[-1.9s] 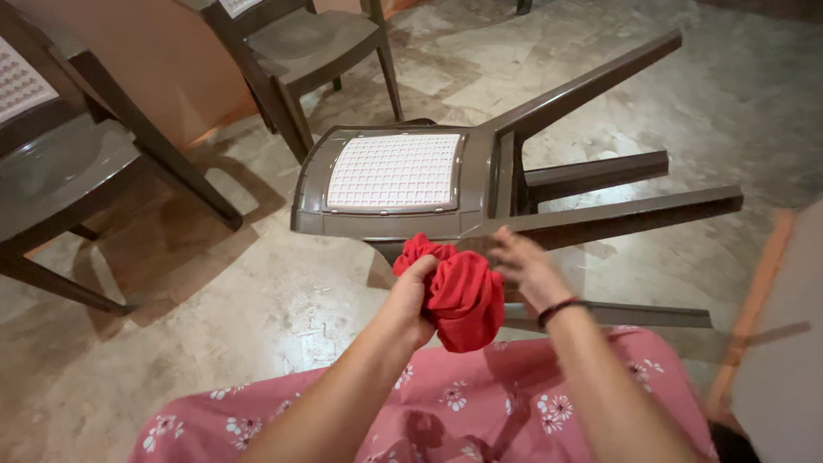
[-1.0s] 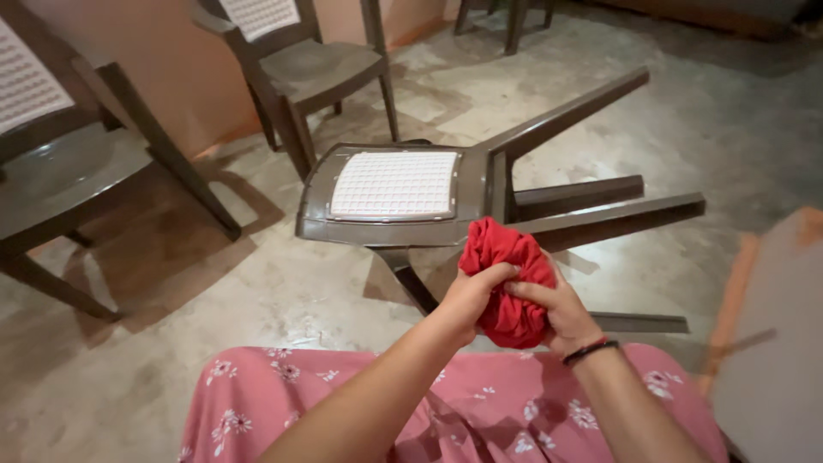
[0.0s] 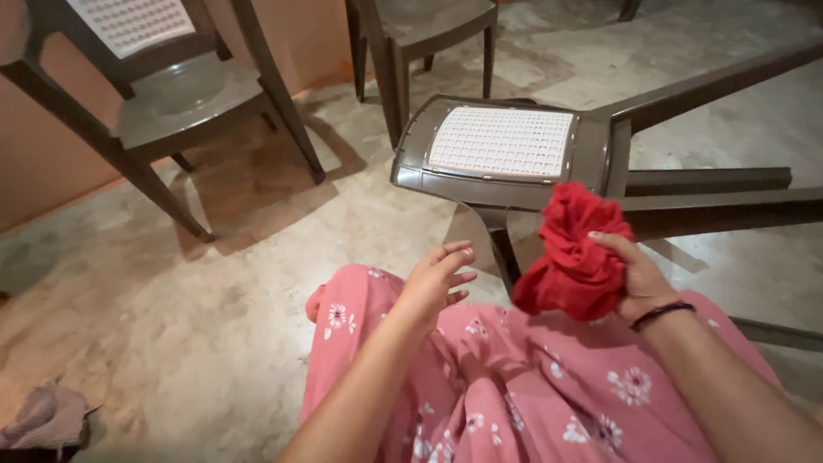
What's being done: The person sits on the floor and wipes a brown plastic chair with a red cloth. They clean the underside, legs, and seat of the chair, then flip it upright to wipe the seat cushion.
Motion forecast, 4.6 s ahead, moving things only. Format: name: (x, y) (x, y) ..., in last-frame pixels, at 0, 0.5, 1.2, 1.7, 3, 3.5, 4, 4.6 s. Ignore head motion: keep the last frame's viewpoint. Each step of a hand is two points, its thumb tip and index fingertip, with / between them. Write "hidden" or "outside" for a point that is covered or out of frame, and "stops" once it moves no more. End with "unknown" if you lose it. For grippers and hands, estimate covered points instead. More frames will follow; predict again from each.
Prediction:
red cloth: (576, 255) (597, 254) (574, 261) (572, 262) (571, 265) (575, 259) (572, 245) (575, 248)
brown plastic chair with white lattice back: (599, 170) (599, 170) (599, 170) (599, 170) (601, 196) (599, 211) (573, 218) (559, 207)
left hand: (464, 254)/(469, 244) (452, 226)/(460, 221) (497, 217)/(503, 226) (501, 218)/(506, 228) (522, 238)/(528, 240) (530, 257)/(541, 266) (515, 272)/(525, 280) (547, 242)/(556, 263)
right hand: (595, 234)/(577, 228) (625, 235)/(608, 225) (601, 244)/(586, 235) (597, 249)/(583, 238) (594, 254)/(582, 245) (592, 246)/(580, 237) (589, 229)/(579, 223) (593, 229)/(572, 225)

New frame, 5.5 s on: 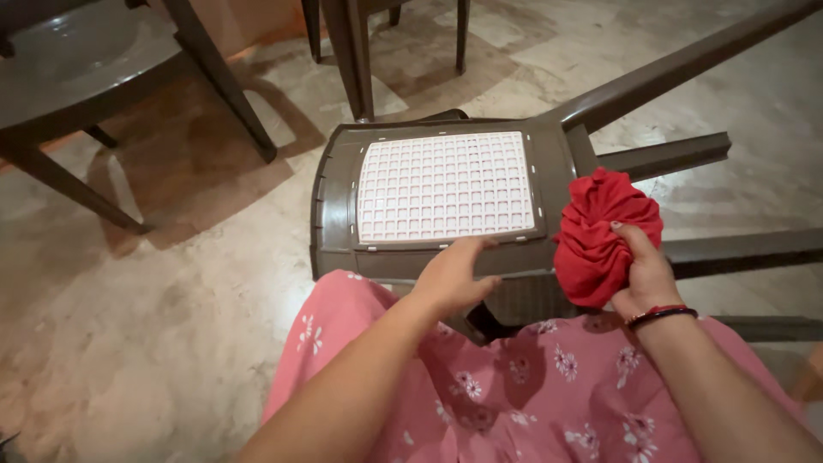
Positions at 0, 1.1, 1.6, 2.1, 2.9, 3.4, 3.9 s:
red cloth: (602, 237) (561, 162) (559, 149) (561, 218) (561, 143) (563, 195) (560, 220)
left hand: (496, 283)/(490, 243) (478, 246)/(480, 186) (485, 270)/(478, 186) (479, 255)/(478, 182) (481, 245)/(482, 174) (484, 265)/(477, 182) (483, 261)/(475, 179)
right hand: (615, 223)/(604, 211) (548, 144)/(574, 130) (551, 134)/(573, 115) (542, 225)/(575, 189) (546, 132)/(577, 109) (542, 199)/(577, 163) (537, 225)/(573, 182)

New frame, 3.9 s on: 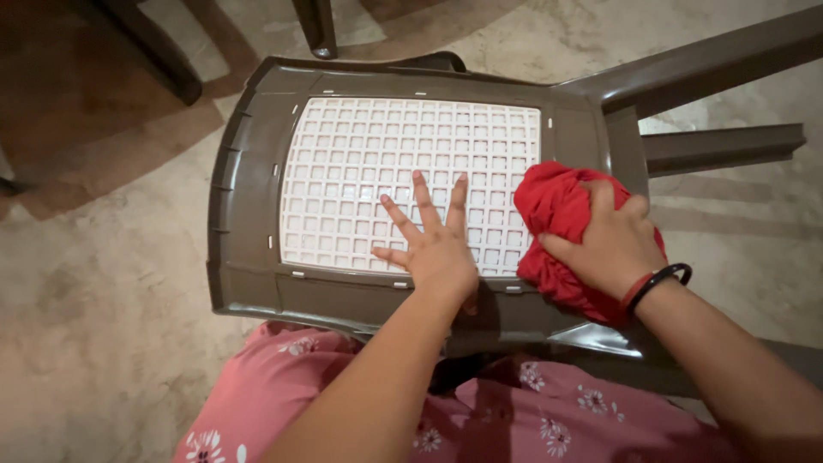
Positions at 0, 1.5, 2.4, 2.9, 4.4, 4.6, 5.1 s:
red cloth: (576, 237) (583, 266) (580, 143) (587, 149) (568, 128) (566, 157) (558, 208)
left hand: (468, 293)/(461, 176) (479, 302)/(462, 172) (477, 303)/(460, 169) (478, 303)/(461, 169) (476, 307)/(462, 172) (459, 270)/(460, 152) (458, 326)/(437, 215)
right hand: (545, 243)/(598, 182) (565, 288)/(621, 223) (545, 125)/(603, 85) (553, 130)/(605, 94) (526, 124)/(578, 83) (521, 157)/(566, 111) (528, 220)/(560, 160)

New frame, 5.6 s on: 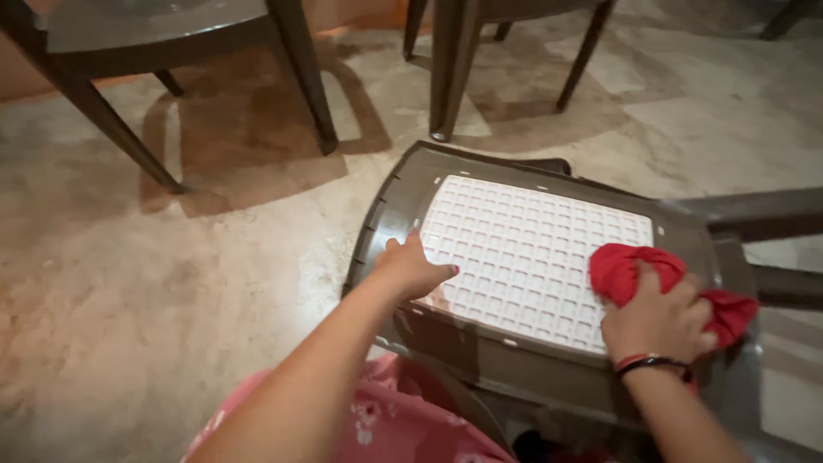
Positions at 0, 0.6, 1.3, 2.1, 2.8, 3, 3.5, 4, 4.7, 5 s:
red cloth: (656, 291) (500, 256) (486, 189) (385, 249) (481, 352) (528, 370) (652, 404) outside (543, 431) (549, 420)
brown plastic chair with white lattice back: (697, 309) (673, 300) (637, 287) (630, 301) (687, 310) (687, 311) (684, 309) (684, 309) (686, 315) (687, 315)
left hand: (460, 273)/(414, 227) (406, 254)/(356, 230) (373, 220)/(343, 234) (330, 217)/(351, 243) (384, 266)/(357, 266) (394, 260)/(365, 271) (479, 297)/(452, 287) outside/(593, 358) (560, 406)/(561, 408) (559, 389)/(564, 393)
right hand: (600, 300)/(638, 266) (483, 286)/(501, 242) (469, 209)/(471, 174) (367, 277)/(353, 257) (473, 401)/(454, 365) (535, 422)/(508, 379) (644, 439)/(640, 397) outside/(664, 415) (775, 429)/(754, 427) (743, 422)/(716, 419)

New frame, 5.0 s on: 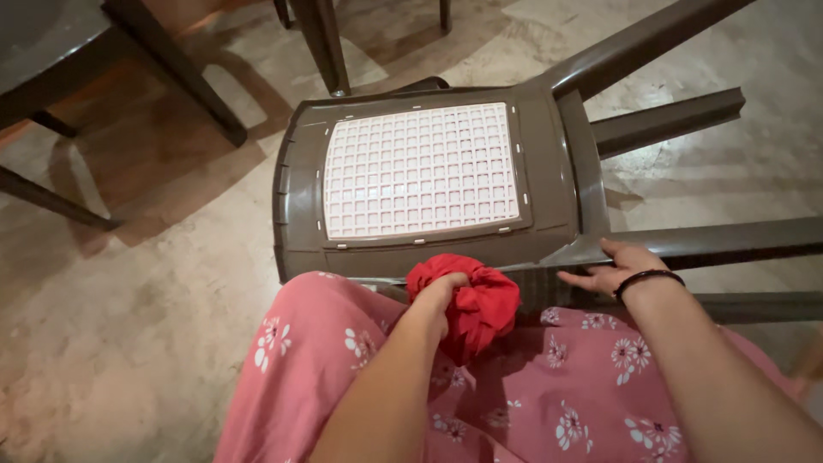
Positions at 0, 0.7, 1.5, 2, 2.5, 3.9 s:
red cloth: (468, 304) (457, 257) (482, 214) (554, 186) (592, 280) (748, 59)
brown plastic chair with white lattice back: (550, 177) (546, 150) (559, 107) stops
left hand: (466, 276)/(475, 278) (455, 244)/(450, 234) (486, 217)/(453, 184) (587, 217)/(514, 149) (587, 239)/(486, 171) outside
right hand: (605, 241)/(593, 249) (584, 207)/(572, 203) (529, 174)/(509, 188) (588, 181)/(549, 172) (673, 227)/(583, 205) (815, 49)/(719, 49)

